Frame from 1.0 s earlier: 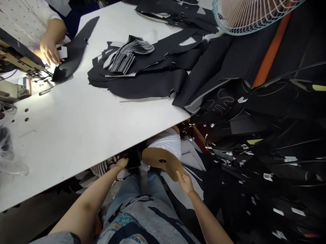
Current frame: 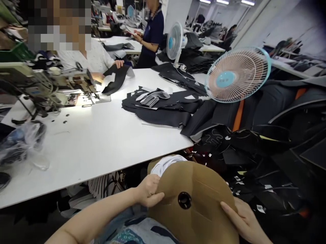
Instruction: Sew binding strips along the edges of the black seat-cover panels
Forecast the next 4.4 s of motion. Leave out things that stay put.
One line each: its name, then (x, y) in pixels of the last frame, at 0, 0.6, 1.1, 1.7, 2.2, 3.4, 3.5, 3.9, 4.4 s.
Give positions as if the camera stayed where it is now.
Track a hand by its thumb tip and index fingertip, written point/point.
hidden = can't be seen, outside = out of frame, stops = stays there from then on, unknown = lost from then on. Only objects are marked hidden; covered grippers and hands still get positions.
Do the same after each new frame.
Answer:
cardboard spool of white binding tape: (188, 197) (137, 145) (120, 140) (114, 147) (115, 148) (71, 167) (80, 163) (82, 163) (73, 180)
loose white binding strip: hidden hidden hidden hidden (142, 174) (138, 183) stops
left hand: (166, 197)/(159, 198) (111, 129)/(114, 135) (90, 161)/(90, 155) (113, 171)/(112, 165) (102, 158)/(111, 152) (97, 203)/(107, 189) (101, 191)/(100, 170) (111, 178)/(101, 159) (30, 201)/(52, 187)
right hand: (221, 203)/(215, 206) (169, 150)/(165, 143) (130, 176)/(129, 171) (140, 175)/(141, 168) (145, 169)/(145, 170) (107, 179)/(106, 177) (124, 164)/(121, 161) (116, 146)/(123, 156) (115, 173)/(100, 178)

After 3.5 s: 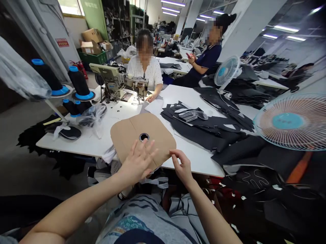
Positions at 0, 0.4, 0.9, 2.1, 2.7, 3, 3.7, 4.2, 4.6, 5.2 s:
cardboard spool of white binding tape: (143, 141) (146, 142) (138, 151) (130, 134) (135, 140) (155, 138) (159, 148) (156, 150) (157, 150) (174, 148)
loose white binding strip: (155, 182) (155, 182) (155, 182) (155, 182) (155, 182) (155, 182) (155, 182) (154, 153) (152, 186) (168, 175)
left hand: (152, 168)/(157, 151) (157, 163)/(153, 145) (122, 150)/(124, 149) (99, 122)/(99, 123) (101, 139)/(101, 138) (125, 137)/(126, 136) (133, 151)/(129, 144) (142, 160)/(146, 160) (134, 142)/(127, 126) (170, 147)/(173, 143)
right hand: (173, 156)/(168, 153) (173, 140)/(173, 149) (159, 160)/(149, 158) (150, 164)/(153, 154) (167, 142)/(172, 149) (188, 137)/(196, 147) (159, 137)/(171, 142) (168, 138)/(180, 142) (163, 141)/(173, 147) (173, 175)/(169, 169)

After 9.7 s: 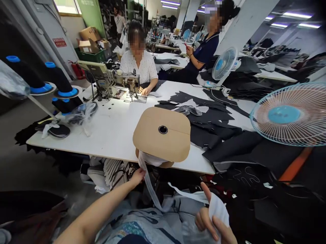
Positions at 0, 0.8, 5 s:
cardboard spool of white binding tape: (162, 137) (162, 137) outside
loose white binding strip: (204, 201) (160, 188) hidden
left hand: (148, 170)/(147, 171) (143, 165)/(143, 169) unknown
right hand: (209, 207)/(195, 186) (154, 186)/(156, 171) unknown

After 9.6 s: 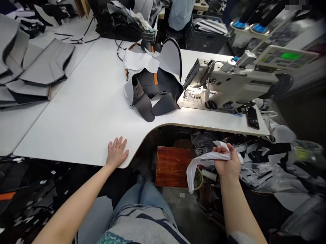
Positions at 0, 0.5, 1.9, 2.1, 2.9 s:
loose white binding strip: (209, 157) (259, 132) (178, 126) (170, 146) (201, 137)
right hand: (234, 150)/(228, 148) outside (193, 138)/(189, 130) (184, 139)/(181, 136) (240, 132)/(232, 136)

